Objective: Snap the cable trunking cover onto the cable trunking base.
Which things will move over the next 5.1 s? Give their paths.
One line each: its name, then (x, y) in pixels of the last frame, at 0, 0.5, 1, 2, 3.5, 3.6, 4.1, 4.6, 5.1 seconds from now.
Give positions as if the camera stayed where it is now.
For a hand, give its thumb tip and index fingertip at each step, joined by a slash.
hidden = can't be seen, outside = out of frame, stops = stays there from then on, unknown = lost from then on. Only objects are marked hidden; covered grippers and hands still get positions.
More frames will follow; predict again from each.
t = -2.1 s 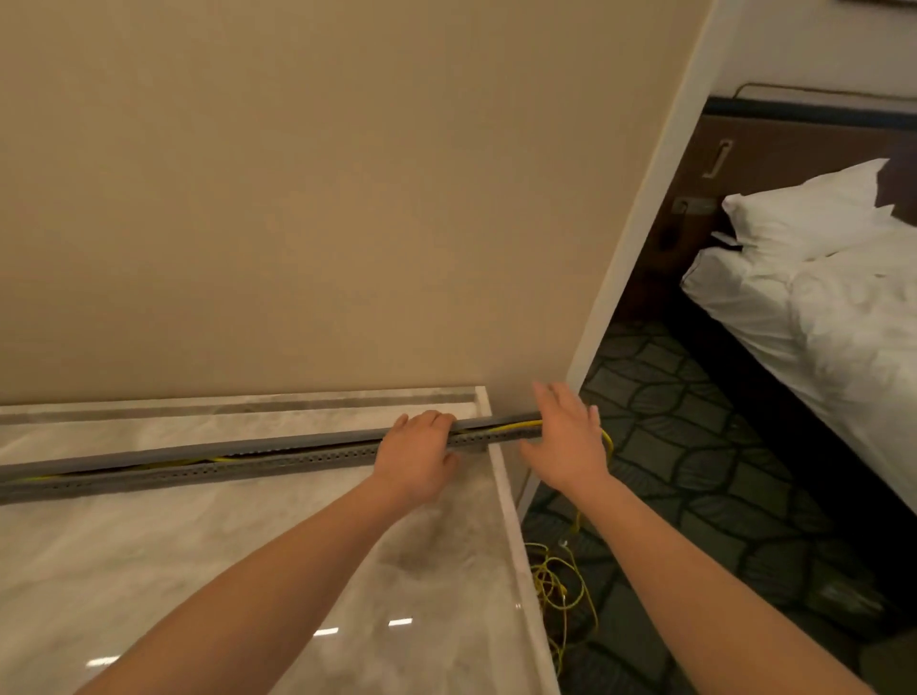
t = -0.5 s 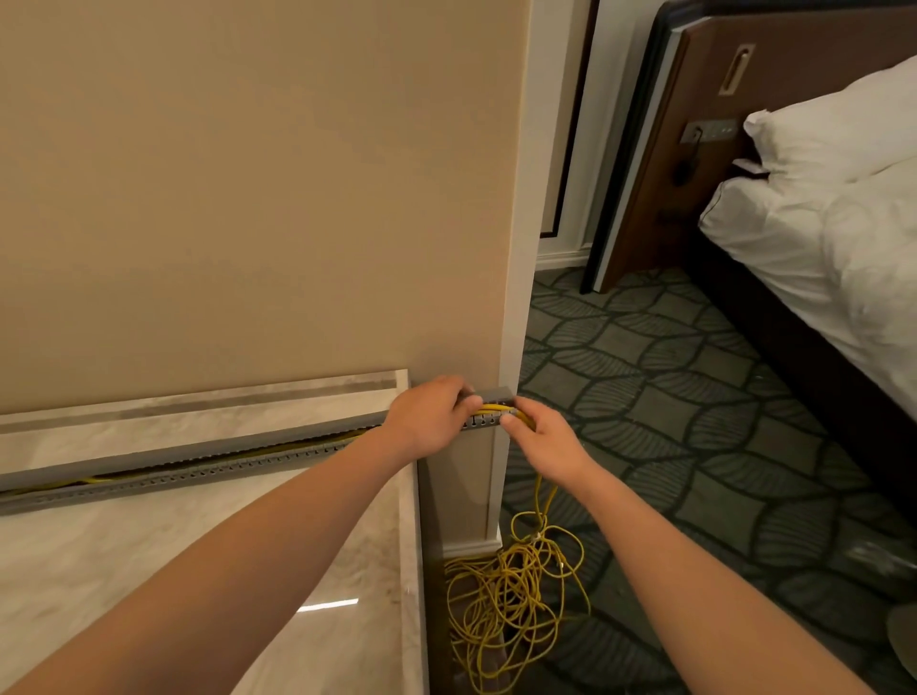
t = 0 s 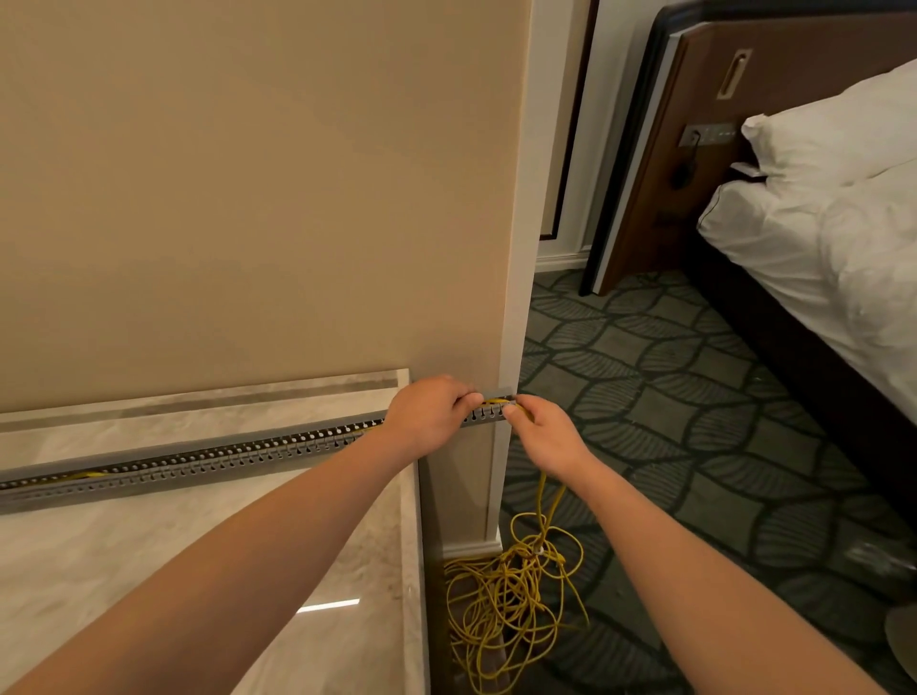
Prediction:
grey trunking cover strip: (251, 436) (254, 437) (254, 441) (249, 432) (154, 458) (143, 461) (138, 472) (135, 493) (116, 500)
grey slotted trunking base: (251, 457) (254, 457) (254, 459) (249, 452) (157, 483) (147, 485) (142, 493) (139, 515) (120, 520)
left hand: (479, 389)/(477, 401) (485, 405)/(482, 391) (481, 407)/(479, 385) (487, 419)/(464, 400) (400, 425)/(401, 417) (391, 435)/(399, 428) (386, 446)/(402, 426) (387, 467)/(370, 447) (383, 475)/(369, 448)
right hand: (505, 402)/(495, 411) (504, 401)/(501, 423) (514, 408)/(495, 398) (493, 411)/(480, 386) (438, 442)/(428, 429) (438, 444)/(427, 431) (396, 440)/(391, 437) (398, 471)/(397, 449) (396, 472)/(393, 455)

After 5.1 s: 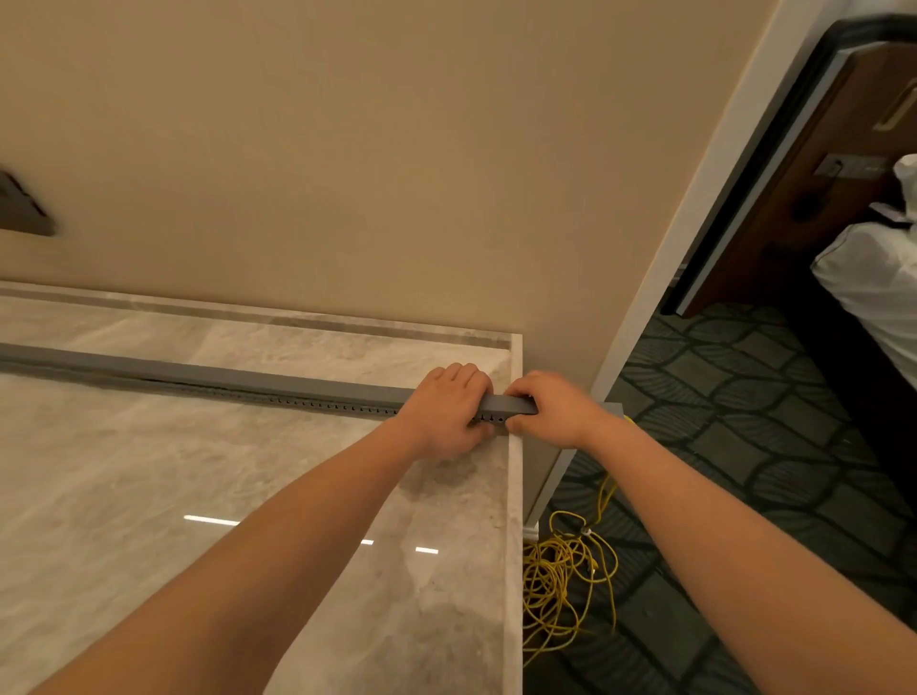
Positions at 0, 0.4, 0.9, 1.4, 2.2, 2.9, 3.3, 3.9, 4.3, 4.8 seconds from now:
grey trunking cover strip: (279, 384) (276, 385) (232, 379) (179, 370) (178, 302) (185, 331) (200, 348) (224, 353) (221, 355) (239, 354)
grey slotted trunking base: (279, 401) (279, 403) (234, 395) (172, 385) (176, 315) (181, 345) (195, 360) (222, 367) (220, 368) (236, 369)
left hand: (493, 421)/(482, 396) (402, 411)/(399, 383) (192, 388)/(205, 362) (101, 376)/(111, 350) (114, 305)/(119, 284) (114, 336)/(123, 317) (178, 350)/(200, 329) (214, 359)/(218, 344) (212, 361)/(213, 351) (210, 357)/(211, 349)
right hand: (505, 422)/(502, 407) (464, 416)/(466, 383) (254, 393)/(260, 380) (185, 386)/(200, 372) (207, 321)/(216, 306) (200, 347)/(211, 337) (200, 358)/(210, 338) (223, 360)/(229, 343) (223, 363)/(228, 340) (264, 366)/(270, 340)

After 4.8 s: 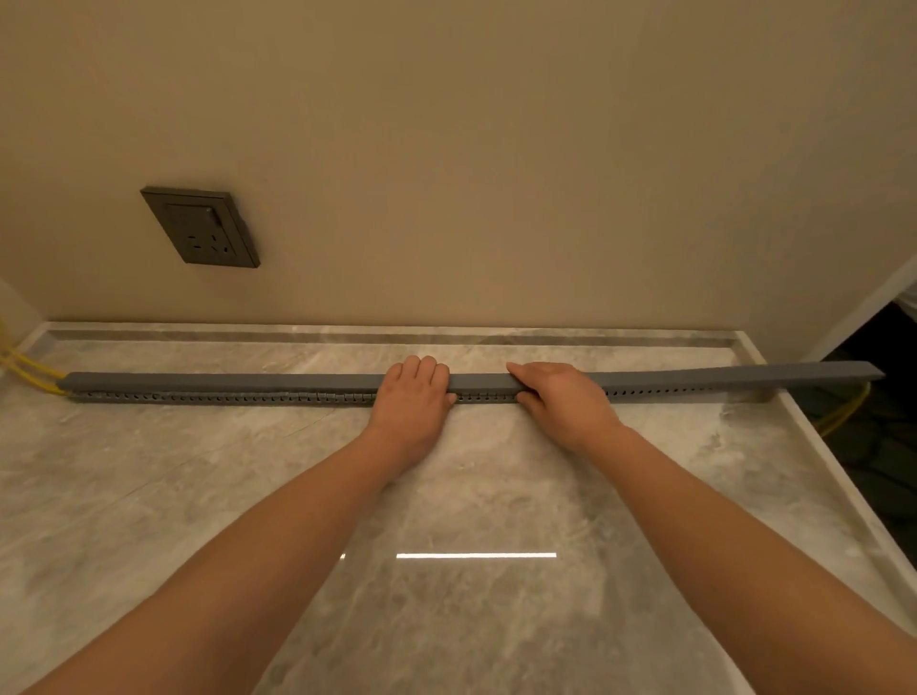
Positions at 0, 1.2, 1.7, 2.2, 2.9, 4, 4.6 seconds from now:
grey trunking cover strip: (480, 381) (514, 382) (527, 389) (548, 386) (540, 384) (551, 389) (565, 387)
grey slotted trunking base: (480, 397) (523, 399) (528, 405) (549, 405) (541, 404) (554, 405) (567, 404)
left hand: (452, 388)/(440, 378) (516, 391)/(489, 378) (632, 396)/(620, 376) (643, 391)/(626, 378) (644, 392)/(621, 372) (676, 391)/(659, 378) (679, 391)/(663, 380)
right hand: (519, 391)/(508, 362) (628, 392)/(625, 384) (652, 401)/(658, 401) (699, 390)/(685, 384) (687, 399)/(673, 391) (693, 395)/(687, 394) (757, 394)/(742, 383)

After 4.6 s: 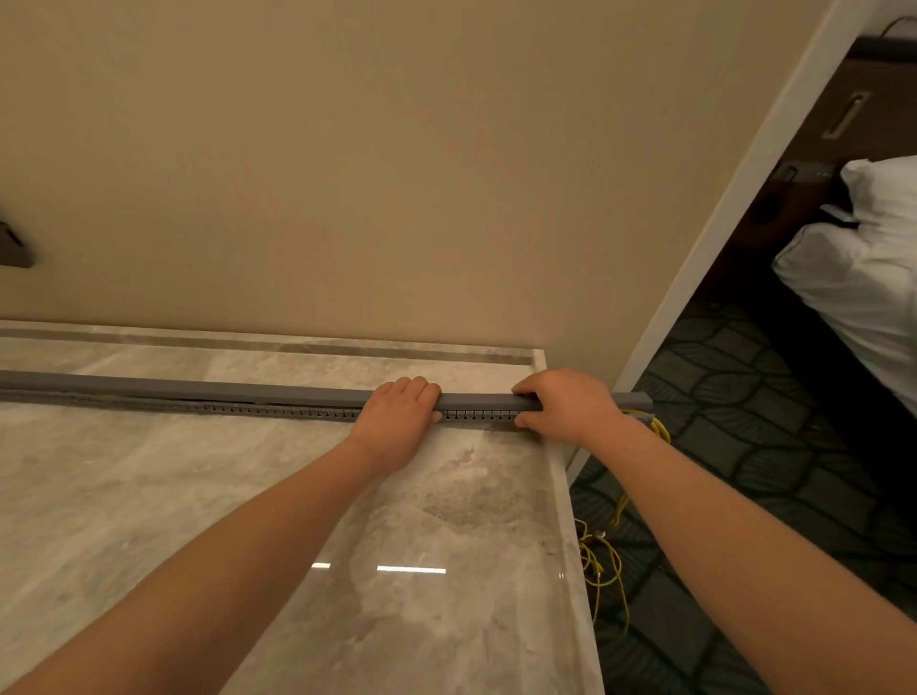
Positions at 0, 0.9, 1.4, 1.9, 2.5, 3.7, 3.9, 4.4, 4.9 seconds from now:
grey trunking cover strip: (315, 396) (342, 397) (358, 397) (381, 395) (390, 395) (386, 393) (391, 395) (396, 391) (343, 385)
grey slotted trunking base: (315, 413) (341, 414) (357, 414) (379, 414) (387, 413) (383, 412) (387, 414) (392, 411) (341, 407)
left hand: (439, 404)/(436, 393) (522, 409)/(514, 396) (565, 413)/(557, 397) (589, 417)/(572, 398) (602, 421)/(586, 404) (577, 423)/(570, 425) (579, 418)/(575, 424) (577, 419)/(569, 424) (540, 423)/(541, 398)
right hand: (514, 412)/(511, 400) (581, 413)/(568, 390) (578, 419)/(575, 402) (597, 421)/(588, 402) (621, 426)/(609, 411) (597, 430)/(597, 427) (596, 430)/(599, 428) (596, 431)/(600, 431) (567, 433)/(559, 402)

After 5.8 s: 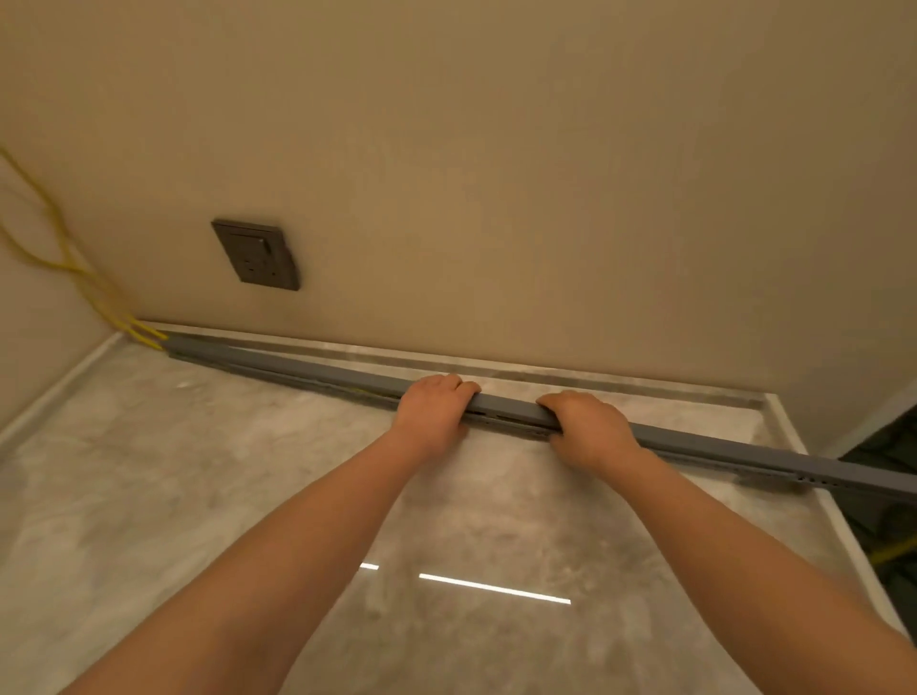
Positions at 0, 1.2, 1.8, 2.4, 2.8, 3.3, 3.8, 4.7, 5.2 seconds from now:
grey trunking cover strip: (509, 408) (453, 338) (448, 350) (423, 344) (406, 342) (387, 338) (364, 335) (284, 325) (284, 325)
grey slotted trunking base: (509, 427) (452, 353) (446, 364) (422, 358) (405, 355) (386, 353) (364, 352) (290, 342) (283, 341)
left hand: (465, 417)/(477, 385) (368, 340)/(405, 309) (371, 346)/(382, 327) (338, 358)/(346, 334) (326, 359)/(333, 330) (293, 354)/(311, 332) (190, 358)/(202, 334) (140, 337)/(156, 330) (138, 306)/(145, 320)
right hand: (559, 427)/(541, 420) (551, 360)/(534, 347) (532, 363)/(520, 359) (512, 360)/(511, 350) (502, 360)/(497, 352) (422, 349)/(419, 343) (276, 344)/(273, 325) (162, 313)/(166, 314) (160, 315)/(156, 304)

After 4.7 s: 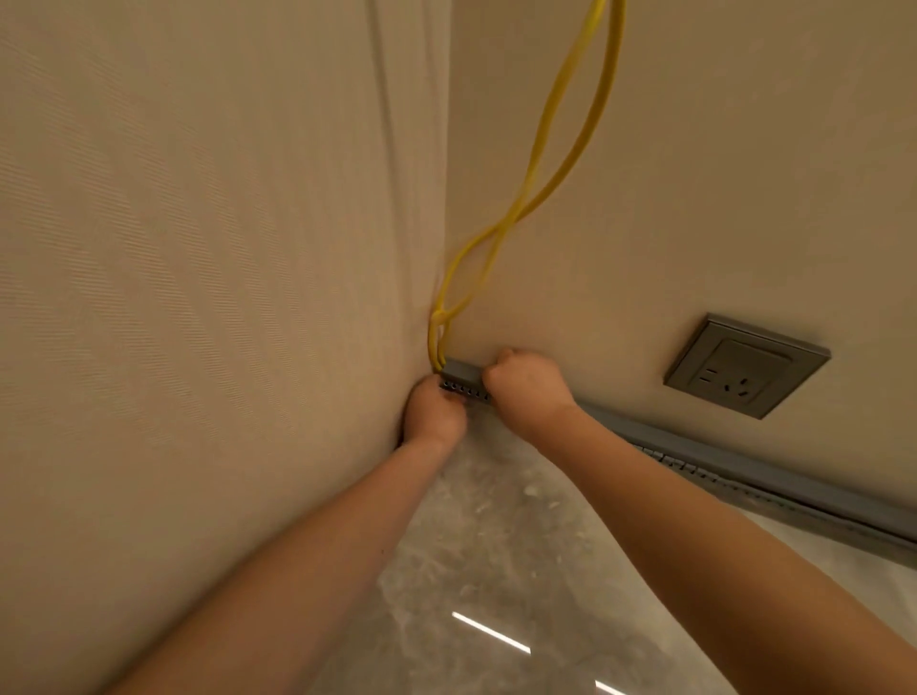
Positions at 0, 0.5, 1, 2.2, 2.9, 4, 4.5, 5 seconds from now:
grey trunking cover strip: (702, 454) (702, 454) (701, 450) (696, 451) (714, 474) (709, 479) (719, 482) (730, 483)
grey slotted trunking base: (696, 474) (699, 476) (697, 474) (692, 473) (805, 538) (762, 521) (550, 444) (547, 442)
long yellow cable: (510, 219) (510, 219) (510, 219) (510, 219) (510, 219) (471, 243) (464, 250) (470, 244)
left hand: (455, 404)/(469, 396) (461, 366)/(470, 386) (460, 367)/(449, 378) (457, 390)/(441, 377) (458, 408)/(454, 387) (461, 401)/(472, 391) (448, 402)/(450, 391) (447, 401)/(451, 388)
right hand: (505, 388)/(497, 385) (508, 393)/(493, 372) (502, 391)/(479, 367) (507, 396)/(496, 376) (499, 403)/(485, 397) (440, 386)/(492, 404) (463, 392)/(492, 409) (471, 388)/(494, 398)

